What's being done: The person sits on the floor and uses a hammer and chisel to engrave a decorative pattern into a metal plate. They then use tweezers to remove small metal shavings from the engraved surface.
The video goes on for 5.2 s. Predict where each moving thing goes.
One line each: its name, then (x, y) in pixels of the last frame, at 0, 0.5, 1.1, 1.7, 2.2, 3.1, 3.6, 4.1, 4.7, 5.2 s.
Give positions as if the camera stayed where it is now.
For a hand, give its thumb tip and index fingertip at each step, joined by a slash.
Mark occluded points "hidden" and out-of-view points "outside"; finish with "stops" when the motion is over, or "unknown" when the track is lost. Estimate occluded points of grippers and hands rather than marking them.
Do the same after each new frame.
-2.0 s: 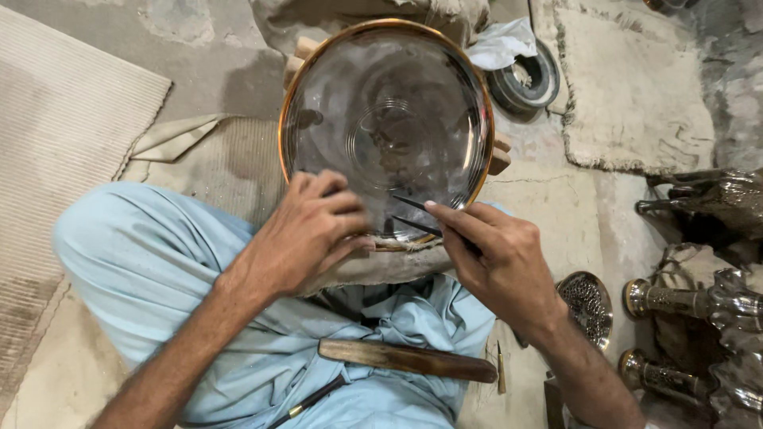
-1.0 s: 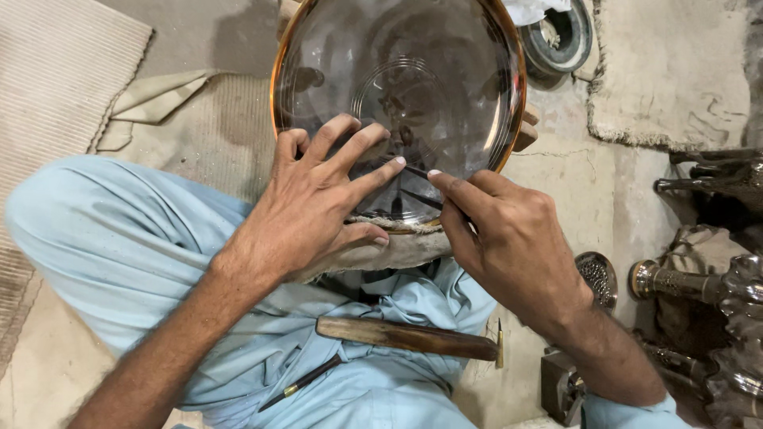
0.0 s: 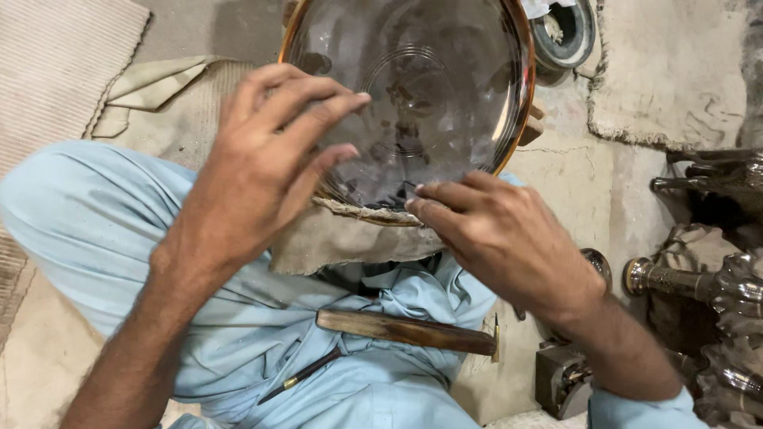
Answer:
black two-pronged metal tool (tweezers or dividers): (427, 197) (432, 196) (406, 115) (401, 127) (408, 142) (420, 163) (426, 165) hidden hidden (587, 157)
left hand: (356, 164)/(362, 102) (376, 176)/(389, 150) (384, 194)/(412, 171) (373, 182)/(378, 177) (286, 53)/(291, 16) (285, 52)/(283, 10) (287, 54)/(289, 15) (286, 50)/(286, 11) (275, 44)/(279, 3) (266, 53)/(262, 17)
right hand: (437, 215)/(421, 199) (455, 218)/(437, 206) (443, 145)/(408, 129) (382, 181)/(386, 133) (439, 225)/(434, 206) (434, 156)/(442, 165) (449, 183)/(426, 154) (418, 194)/(423, 194) (375, 206)/(369, 185) (522, 157)/(550, 154)

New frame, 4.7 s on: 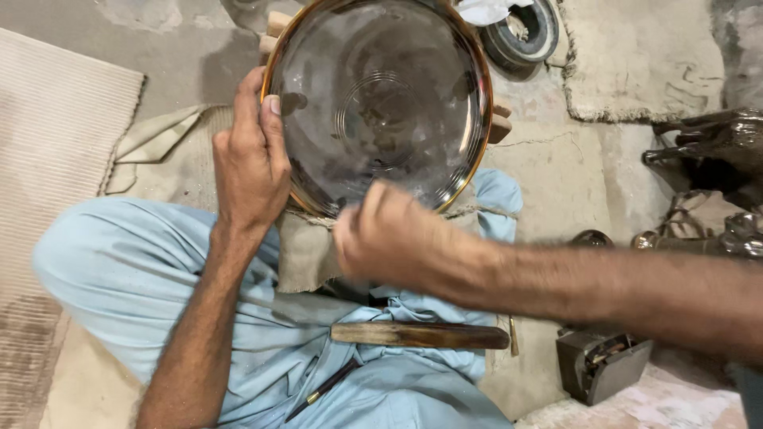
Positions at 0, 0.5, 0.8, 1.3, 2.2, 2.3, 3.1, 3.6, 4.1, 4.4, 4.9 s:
black two-pronged metal tool (tweezers or dividers): hidden (559, 147) (505, 135) (520, 107) (423, 157) (420, 156) (408, 160) (409, 157) (410, 157) (402, 169) (420, 174)
left hand: (270, 101)/(268, 68) (265, 110)/(257, 82) (263, 144)/(248, 133) (267, 190)/(246, 196) (388, 182)/(399, 159) (386, 183)/(398, 159) (384, 179)/(394, 155) (387, 180)/(393, 160) (385, 187)/(391, 167) (374, 189)/(389, 163) (362, 154)/(376, 128)
right hand: (379, 224)/(371, 206) (502, 157)/(526, 150) (466, 149)/(496, 147) (484, 112)/(504, 84) (442, 178)/(421, 164) (442, 178)/(419, 163) (441, 183)/(414, 168) (431, 198)/(412, 180) (428, 201)/(417, 183) (442, 192)/(421, 176) (423, 192)/(407, 179)

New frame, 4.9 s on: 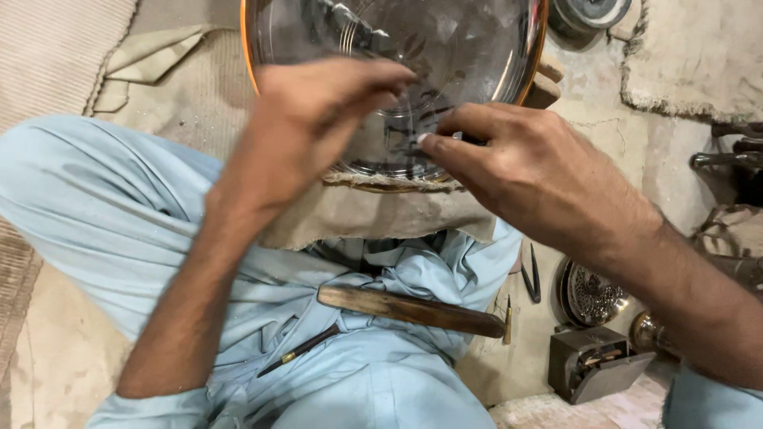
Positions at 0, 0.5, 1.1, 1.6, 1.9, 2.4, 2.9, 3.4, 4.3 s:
black two-pronged metal tool (tweezers or dividers): (451, 136) (433, 147) (430, 151) (430, 162) (442, 163) (453, 148) (428, 154) (430, 155) (409, 109)
left hand: (383, 101)/(405, 68) (360, 283)/(383, 271) (386, 315)/(400, 306) (411, 390)/(416, 384) (344, 265)/(341, 252) (327, 217)/(321, 201) (296, 180)/(288, 169) (375, 169)/(378, 148) (391, 164)/(412, 135)
right hand: (450, 159)/(434, 141) (450, 171)/(417, 141) (448, 174)/(419, 142) (446, 179)/(424, 153) (451, 185)/(437, 166) (440, 180)/(442, 161) (452, 161)/(406, 141) (453, 195)/(422, 200) (430, 120)/(409, 113)

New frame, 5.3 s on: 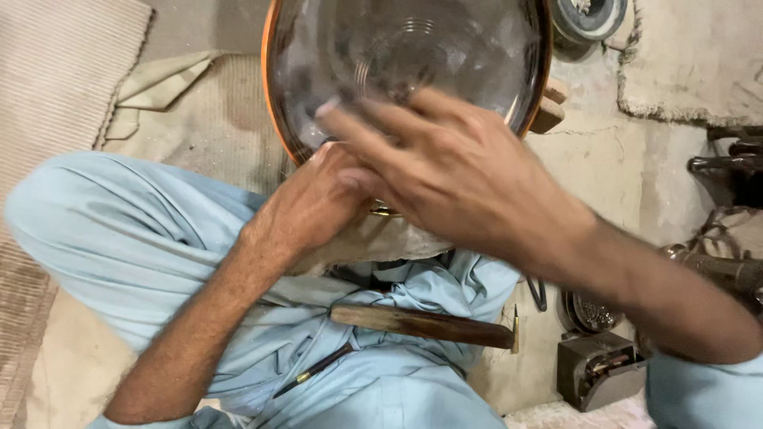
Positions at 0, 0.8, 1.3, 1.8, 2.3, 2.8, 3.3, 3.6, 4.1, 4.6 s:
black two-pronged metal tool (tweezers or dividers): hidden (418, 158) hidden hidden hidden (410, 152) (432, 164) (445, 172) (504, 164) (573, 154)
left hand: (384, 194)/(405, 153) (398, 181)/(413, 155) (383, 186)/(378, 170) (318, 141)/(310, 111) (279, 118)/(279, 77) (279, 114)/(276, 72) (282, 118)/(280, 75) (278, 115)/(277, 74) (270, 110)/(272, 69) (263, 105)/(264, 82)
right hand: (349, 180)/(332, 108) (471, 183)/(435, 153) (393, 172)/(379, 161) (442, 212)/(436, 198) (396, 224)/(397, 225) (433, 148)/(439, 157) (422, 171)/(424, 149) (452, 193)/(436, 154) (410, 172)/(419, 186) (511, 152)/(551, 131)

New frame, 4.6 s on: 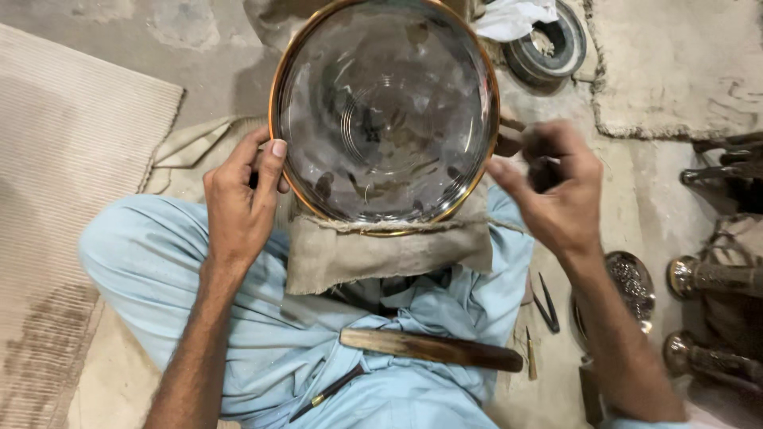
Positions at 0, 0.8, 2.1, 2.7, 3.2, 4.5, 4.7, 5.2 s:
round metal plate with brass rim: (384, 114) (388, 123) (398, 123) stops
black two-pronged metal tool (tweezers or dividers): (539, 161) (547, 94) (478, 189) (453, 179) (450, 178) (426, 195) (424, 196) (413, 190)
left hand: (279, 143)/(280, 126) (289, 161)/(273, 137) (416, 208)/(429, 183) (409, 206)/(424, 180) (408, 207)/(423, 181) (407, 208)/(412, 183) (407, 212)/(412, 186) (382, 215)/(399, 186)
right hand: (487, 165)/(518, 145) (509, 104)/(531, 111) (483, 215)/(466, 197) (462, 204)/(442, 186) (461, 202)/(443, 185) (445, 213)/(433, 203) (444, 212)/(432, 203) (438, 208)/(421, 190)

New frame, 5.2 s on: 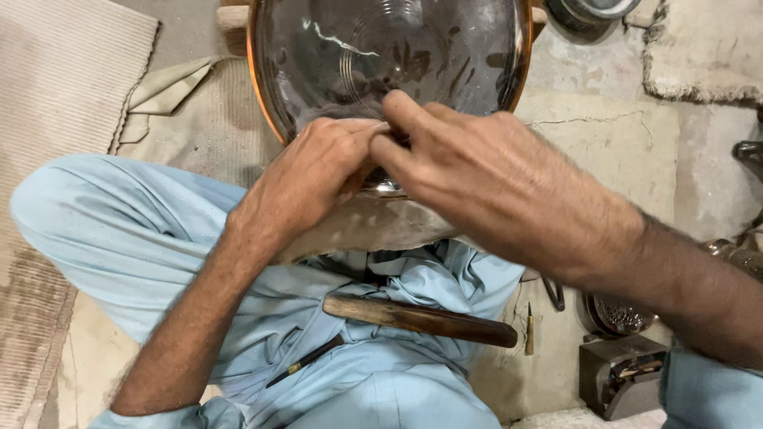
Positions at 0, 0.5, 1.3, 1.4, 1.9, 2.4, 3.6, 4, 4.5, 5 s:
black two-pronged metal tool (tweezers or dividers): (398, 138) (409, 134) (395, 135) (395, 136) (397, 133) (411, 130) (402, 140) (401, 120) (412, 120) (417, 117)
left hand: (363, 167)/(385, 132) (312, 85)/(325, 59) (265, 89)/(271, 72) (266, 89)/(271, 72) (266, 91)/(271, 73) (268, 101)/(266, 74) (301, 131)/(306, 103) (366, 152)/(385, 120) (370, 134)/(422, 83) (370, 130)/(418, 88)
right hand: (429, 162)/(408, 139) (403, 157)/(410, 140) (395, 155)/(408, 136) (397, 155)/(409, 135) (397, 155)/(410, 135) (416, 151)/(416, 142) (427, 160)/(406, 146) (398, 127)/(403, 93) (400, 117)/(413, 84) (409, 125)/(423, 87)

